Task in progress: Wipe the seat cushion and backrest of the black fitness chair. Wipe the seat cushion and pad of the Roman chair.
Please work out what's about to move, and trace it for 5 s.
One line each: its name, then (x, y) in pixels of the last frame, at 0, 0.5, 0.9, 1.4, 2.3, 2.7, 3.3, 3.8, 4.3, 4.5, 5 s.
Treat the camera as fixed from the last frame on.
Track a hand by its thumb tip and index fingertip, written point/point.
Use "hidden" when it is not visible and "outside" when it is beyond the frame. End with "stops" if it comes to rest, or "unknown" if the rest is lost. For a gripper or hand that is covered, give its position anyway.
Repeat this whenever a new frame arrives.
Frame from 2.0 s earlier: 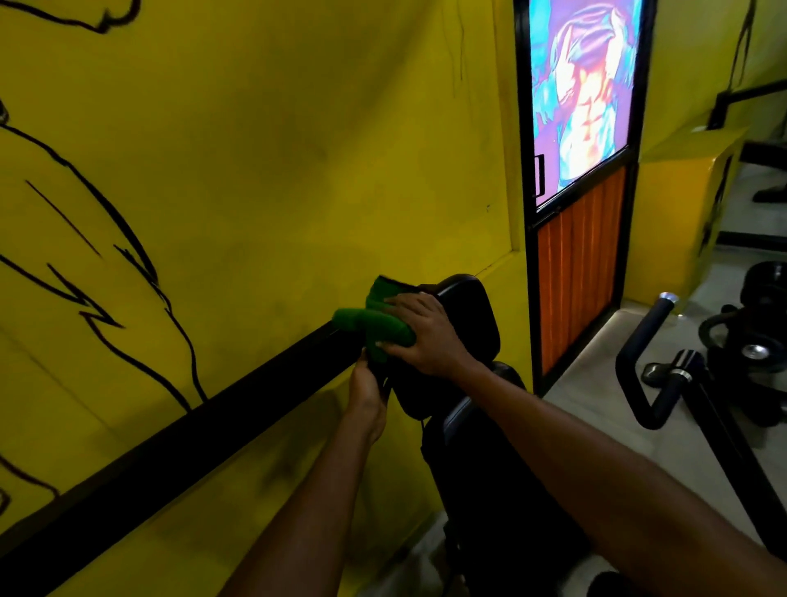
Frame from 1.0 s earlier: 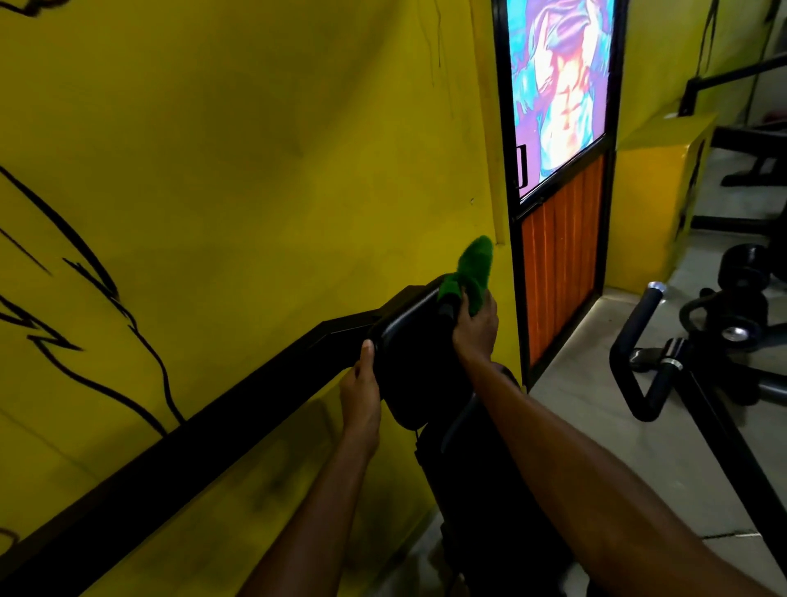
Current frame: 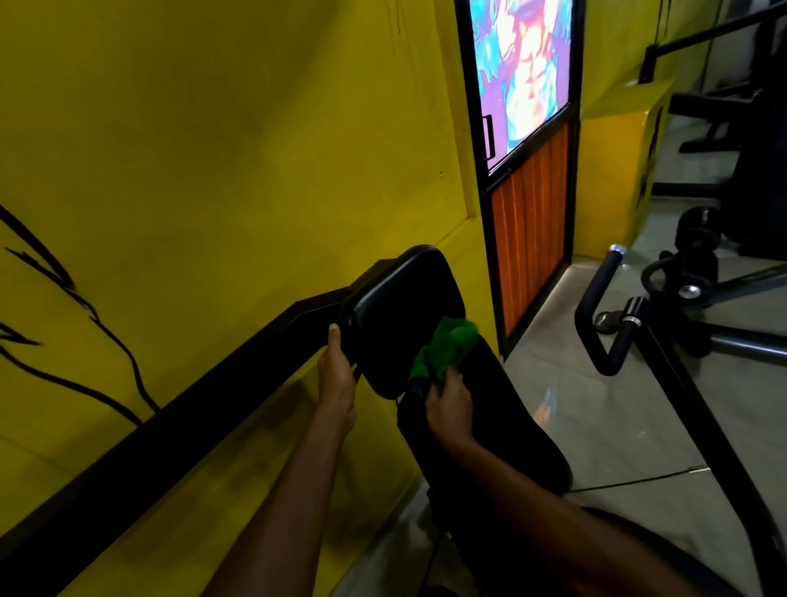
green and black cleaning cloth: (443, 352) (336, 300) (371, 333) (434, 381) hidden hidden hidden hidden outside outside outside
left hand: (336, 328)/(346, 331) (324, 341)/(350, 330) (321, 359)/(354, 351) (420, 404)/(417, 403) unknown
right hand: (431, 385)/(437, 369) (334, 332)/(340, 286) (366, 374)/(384, 323) (451, 410)/(443, 386) unknown

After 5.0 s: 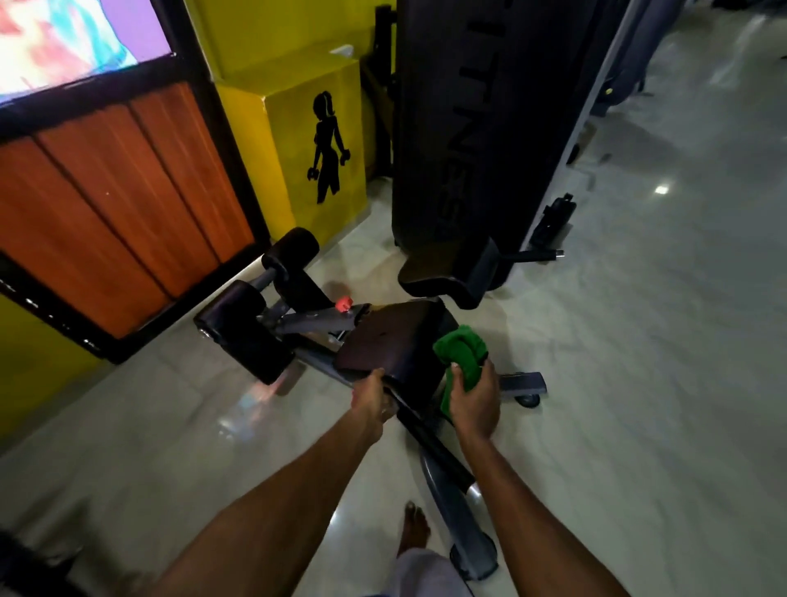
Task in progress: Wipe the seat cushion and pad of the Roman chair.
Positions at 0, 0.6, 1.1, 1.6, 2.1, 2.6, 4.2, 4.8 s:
green and black cleaning cloth: (459, 361) (430, 322) (399, 325) (381, 345) (403, 353) (382, 355) (329, 356) (347, 319)
left hand: (385, 372)/(395, 380) (363, 357)/(391, 358) (360, 364)/(382, 363) (358, 366)/(385, 365) (357, 367)/(384, 371) (361, 367)/(384, 362) (351, 381)/(369, 382) (351, 385)/(373, 399)
right hand: (455, 365)/(479, 360) (426, 334)/(442, 329) (399, 334)/(412, 327) (384, 354)/(391, 341) (404, 366)/(418, 354) (382, 365)/(383, 351) (331, 357)/(334, 347) (344, 318)/(355, 312)

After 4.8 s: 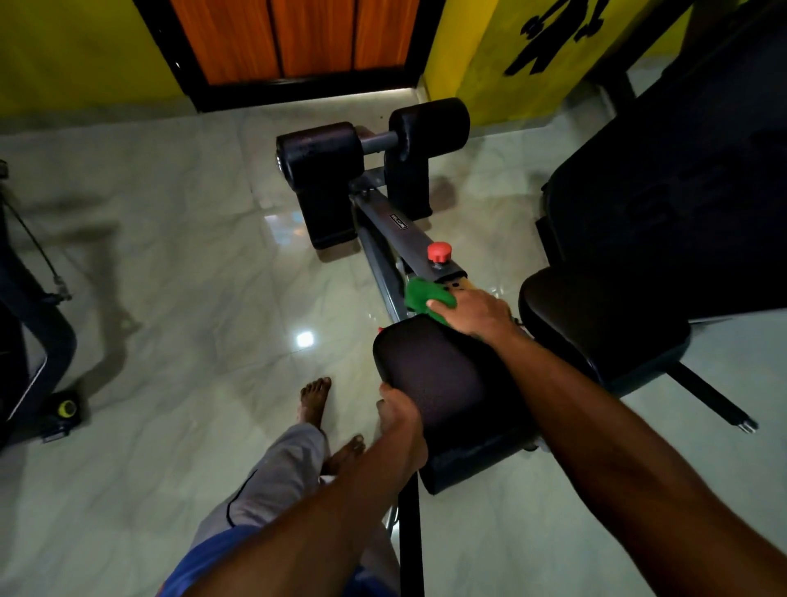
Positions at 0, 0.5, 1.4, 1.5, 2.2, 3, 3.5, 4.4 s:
green and black cleaning cloth: (429, 298) (454, 316) (517, 430) (550, 415) (418, 435) (412, 319) (454, 353) (497, 469)
left hand: (379, 381)/(391, 393) (378, 385)/(388, 393) (402, 398)/(421, 418) (405, 400)/(423, 423) (381, 427)/(409, 429) (366, 390)/(407, 396) (370, 407)/(404, 399) (422, 539)/(449, 520)
right hand: (427, 300)/(444, 292) (459, 332)/(466, 314) (500, 447)/(531, 424) (549, 426)/(554, 410) (412, 480)/(415, 437) (409, 328)/(427, 320) (457, 378)/(475, 361) (497, 470)/(478, 460)

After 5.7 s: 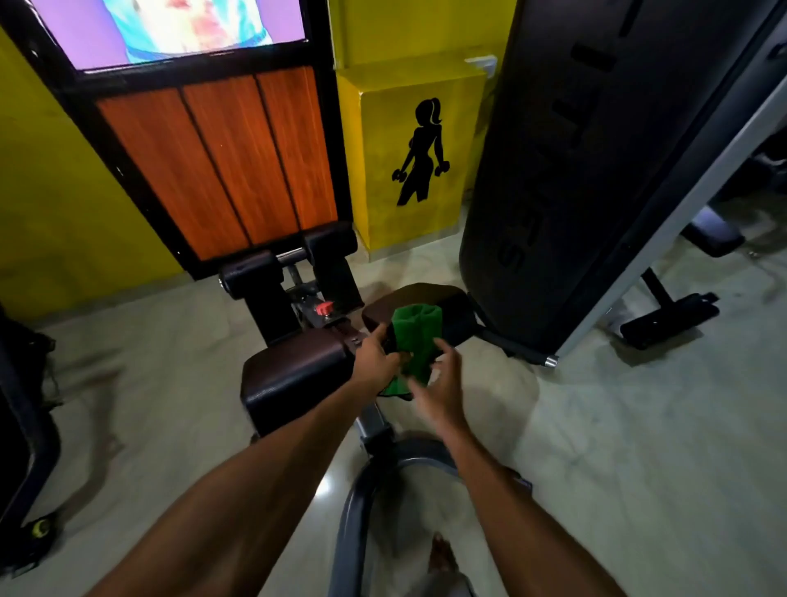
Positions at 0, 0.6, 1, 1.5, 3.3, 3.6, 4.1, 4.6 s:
green and black cleaning cloth: (414, 342) (422, 338) (450, 311) (417, 300) (397, 285) (370, 307) (357, 312) (358, 301)
left hand: (409, 357)/(400, 330) (394, 334)/(404, 341) (378, 317)/(399, 337) (369, 324)/(395, 341) (368, 327)/(376, 343) (360, 329)/(373, 350) (362, 332)/(372, 356) (359, 334)/(370, 363)
right hand: (401, 371)/(433, 343) (403, 366)/(425, 355) (435, 334)/(447, 330) (415, 306)/(428, 289) (407, 290)/(409, 288) (373, 309)/(369, 303) (360, 314)/(355, 309) (365, 303)/(373, 302)

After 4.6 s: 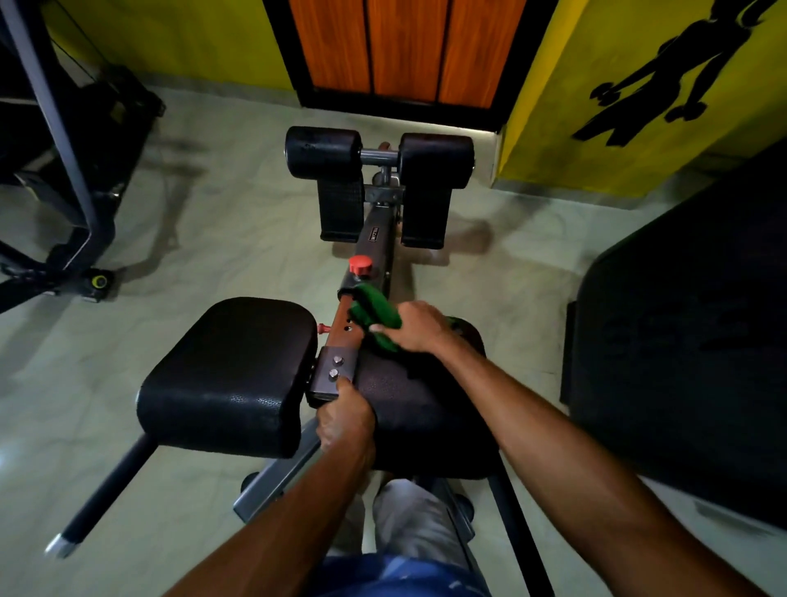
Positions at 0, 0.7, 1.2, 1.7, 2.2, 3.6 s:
green and black cleaning cloth: (375, 314) (474, 337) (494, 440) (377, 443) (336, 427) (394, 325)
left hand: (333, 378)/(332, 410) (333, 377)/(332, 405) (351, 394)/(372, 416) (309, 410)/(357, 426) (302, 411)/(338, 406) (317, 403)/(338, 412)
right hand: (377, 328)/(397, 323) (449, 352)/(482, 355) (447, 462)/(469, 460) (374, 483)/(382, 446) (346, 462)/(331, 416) (384, 333)/(415, 322)

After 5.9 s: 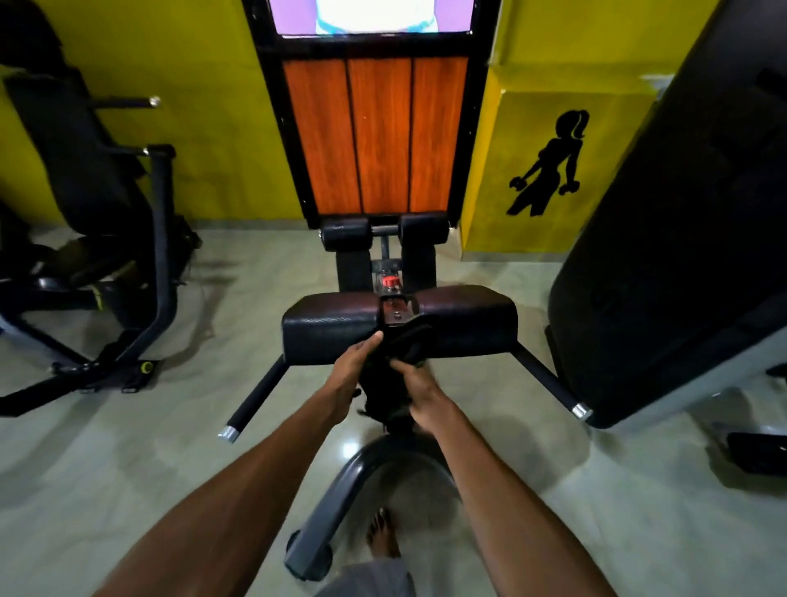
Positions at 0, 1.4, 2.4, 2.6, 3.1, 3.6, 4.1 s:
green and black cleaning cloth: (393, 373) (28, 406) (154, 233) (184, 209) (259, 185) (312, 202) (339, 219)
left hand: (386, 337)/(384, 348) outside (131, 205)/(141, 194) (165, 196)/(176, 177) (245, 180)/(245, 181) (300, 184)/(303, 191) (325, 219)/(331, 214)

